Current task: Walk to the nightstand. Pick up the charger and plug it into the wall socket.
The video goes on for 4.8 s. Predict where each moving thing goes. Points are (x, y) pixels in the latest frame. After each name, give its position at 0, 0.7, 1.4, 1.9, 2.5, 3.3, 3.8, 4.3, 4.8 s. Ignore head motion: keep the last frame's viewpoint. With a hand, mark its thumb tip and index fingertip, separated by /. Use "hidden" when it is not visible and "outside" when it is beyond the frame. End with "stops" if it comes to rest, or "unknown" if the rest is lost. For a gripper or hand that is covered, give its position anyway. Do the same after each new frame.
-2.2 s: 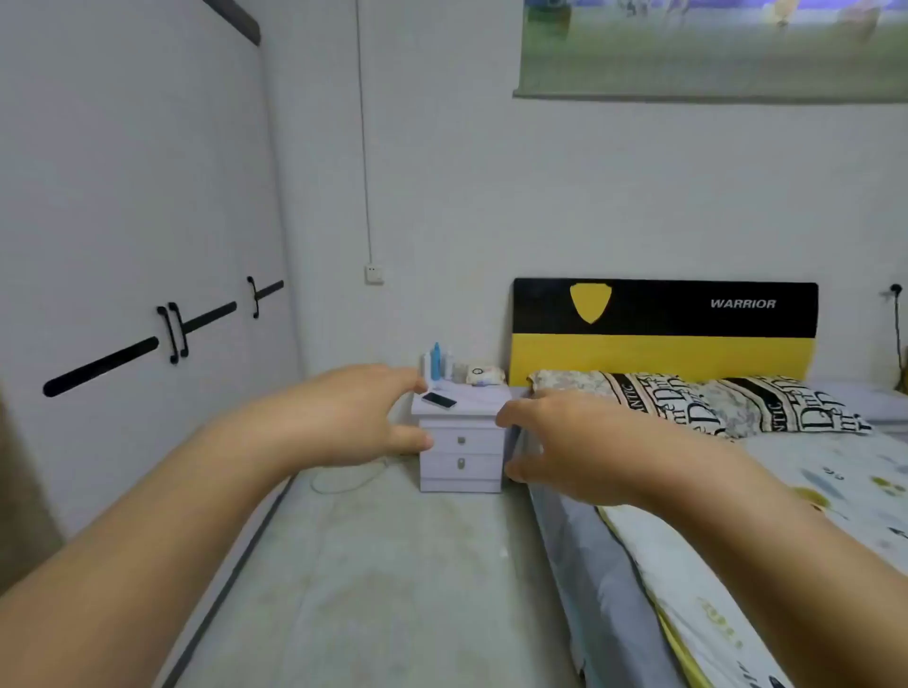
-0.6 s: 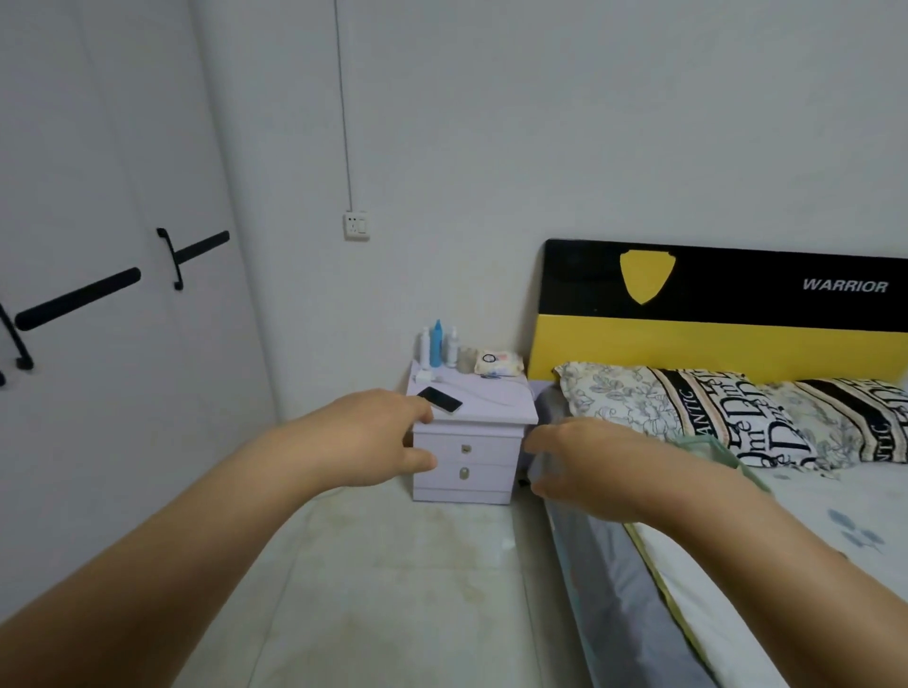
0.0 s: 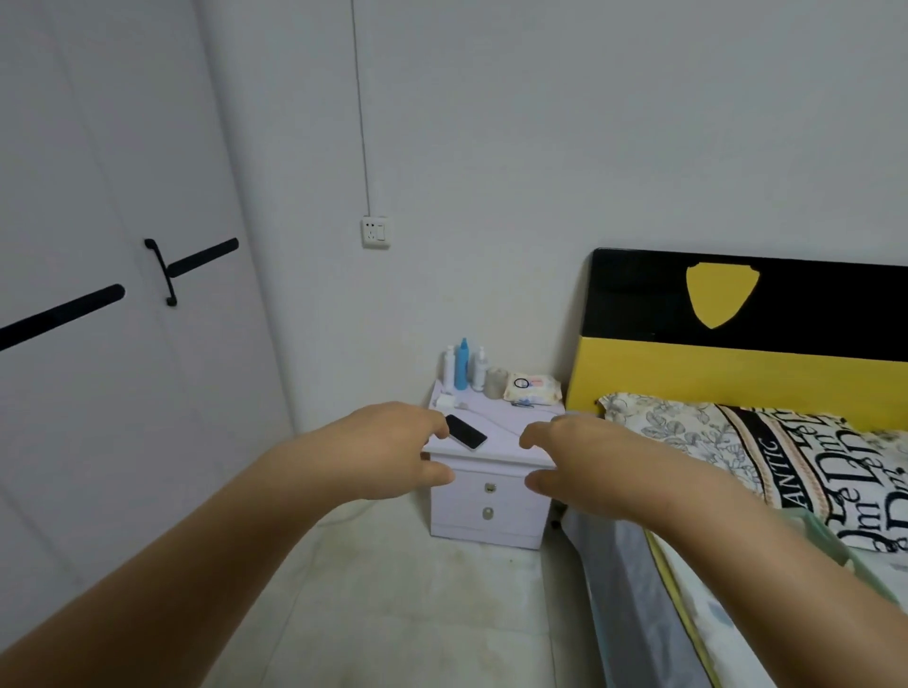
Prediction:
white charger plug: (445, 403) (445, 403) (445, 403) (445, 403) (445, 403) (445, 403) (439, 401) (446, 383) (435, 309)
white charging cable: (490, 421) (490, 421) (490, 421) (490, 421) (490, 421) (490, 421) (490, 421) (510, 396) (445, 333)
left hand: (457, 467)/(451, 427) (407, 349)/(409, 331) (428, 303)/(427, 288) (422, 293)/(422, 282) (415, 312)/(418, 308) (429, 379)/(429, 379) (431, 392)/(432, 391) (425, 378)/(426, 377) (432, 319)/(434, 313)
right hand: (519, 465)/(513, 432) (447, 346)/(447, 340) (463, 300)/(463, 298) (459, 292)/(460, 293) (447, 320)/(451, 322) (448, 385)/(449, 386) (438, 406)/(443, 392) (444, 388)/(449, 377) (426, 311)/(435, 311)

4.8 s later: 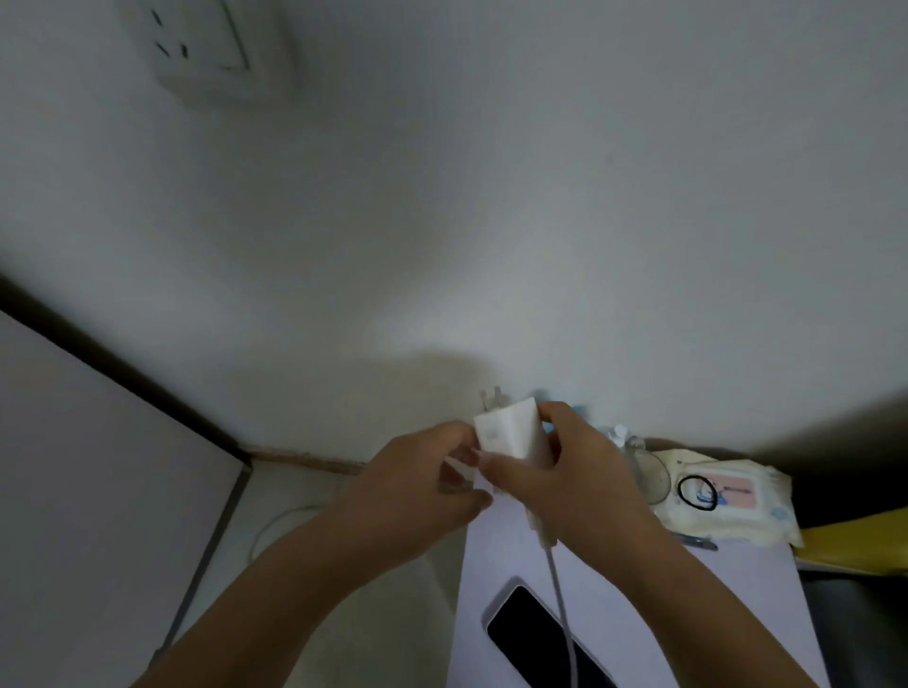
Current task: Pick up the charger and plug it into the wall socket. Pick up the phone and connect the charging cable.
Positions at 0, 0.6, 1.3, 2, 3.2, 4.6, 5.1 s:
white charger plug: (511, 433) (281, 238) outside outside outside (118, 19) (118, 19)
white charging cable: (562, 610) (358, 595) (68, 272) (110, 269) (157, 146) (61, 417) (61, 417)
left hand: (498, 486)/(507, 458) (290, 280)/(322, 275) (37, 27)/(39, 40) (23, 70)/(69, 137) (62, 36)/(43, 121) outside (209, 473)/(190, 515)
right hand: (475, 453)/(505, 410) (251, 292)/(260, 275) (30, 24)/(59, 36) outside/(87, 85) outside/(73, 96) (114, 239)/(86, 246) (295, 455)/(287, 446)

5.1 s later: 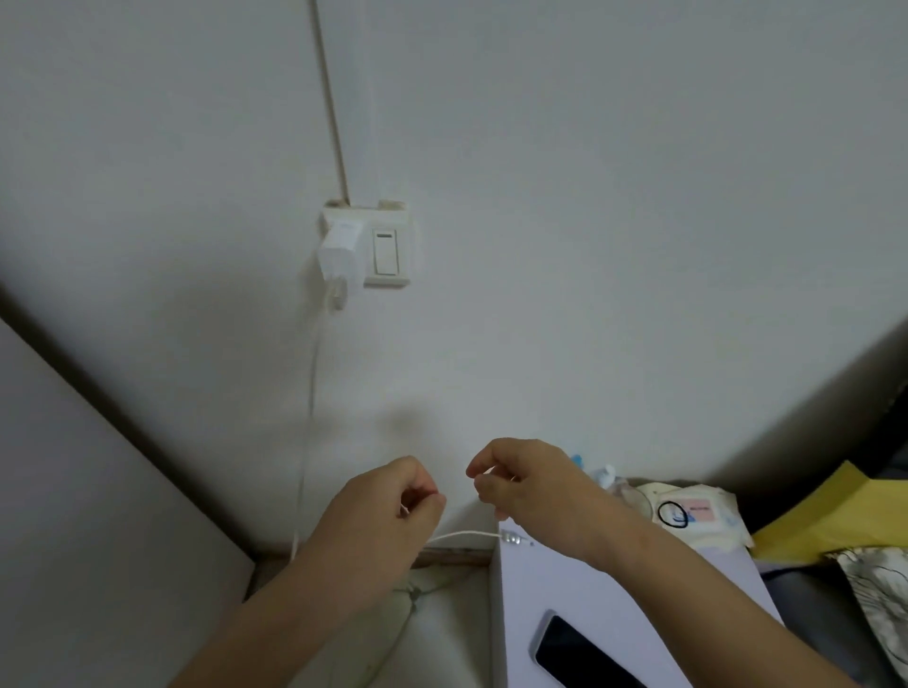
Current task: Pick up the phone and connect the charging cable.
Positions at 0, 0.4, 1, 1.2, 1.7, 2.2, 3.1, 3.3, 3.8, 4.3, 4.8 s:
white charging cable: (302, 482) (302, 482) (302, 482) (302, 482) (447, 536) (533, 527) (572, 565) (574, 566) (570, 575) (569, 595) (567, 618)
black smartphone in white case: (585, 664) (585, 664) (585, 664) (585, 664) (571, 647) (575, 662) (619, 540) (613, 542) (612, 542) (611, 545) (600, 567)
left hand: (441, 479)/(440, 499) (520, 543)/(524, 563) (519, 546)/(520, 557) (518, 550)/(517, 560) (513, 544)/(513, 529) (523, 533)/(520, 532) (569, 555)/(578, 580) (565, 558)/(580, 580) (560, 564)/(573, 587) (565, 569)/(571, 576) (553, 565)/(574, 573)
right hand: (471, 470)/(456, 469) (566, 536)/(551, 536) (577, 573)/(562, 572) (573, 582)/(560, 580) (550, 645)/(567, 592) (565, 668)/(581, 623) (632, 525)/(628, 523) (624, 528)/(624, 528) (624, 529)/(621, 516) (622, 532)/(616, 515) (612, 551)/(601, 540)

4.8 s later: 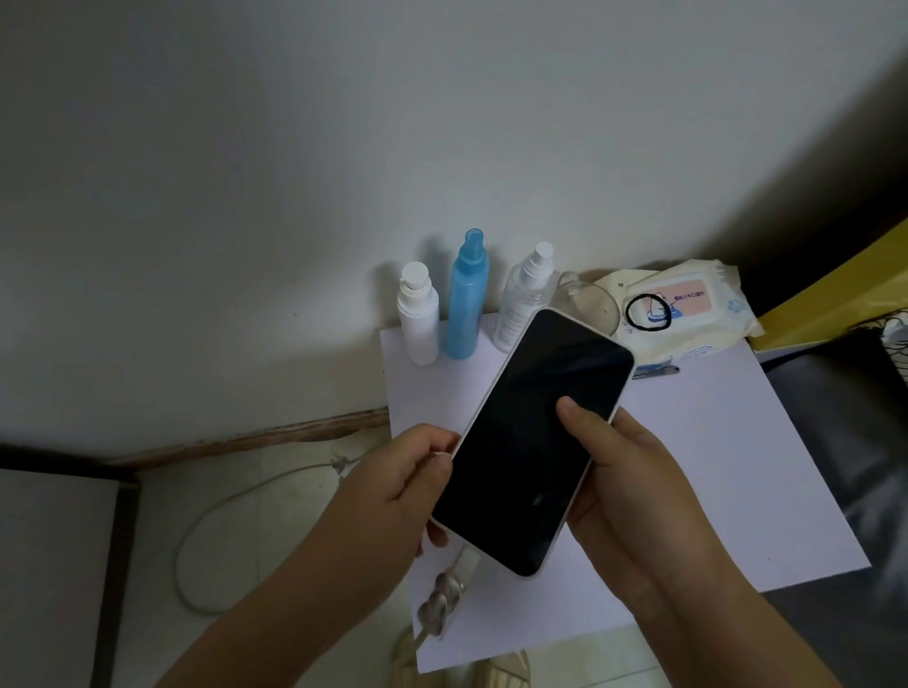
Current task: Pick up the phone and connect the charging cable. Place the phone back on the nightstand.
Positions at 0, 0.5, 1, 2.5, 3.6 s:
white charging cable: (445, 593) (437, 602) (440, 606) (435, 604) (413, 586)
black smartphone in white case: (531, 440) (523, 451) (524, 455) (523, 459) (515, 497)
left hand: (441, 450)/(481, 458) (428, 456)/(476, 469) (430, 462)/(476, 475) (435, 464)/(495, 458) (441, 476)/(478, 489)
right hand: (556, 402)/(534, 384) (602, 472)/(538, 403) (599, 474)/(533, 399) (570, 466)/(533, 401) (549, 511)/(521, 511)

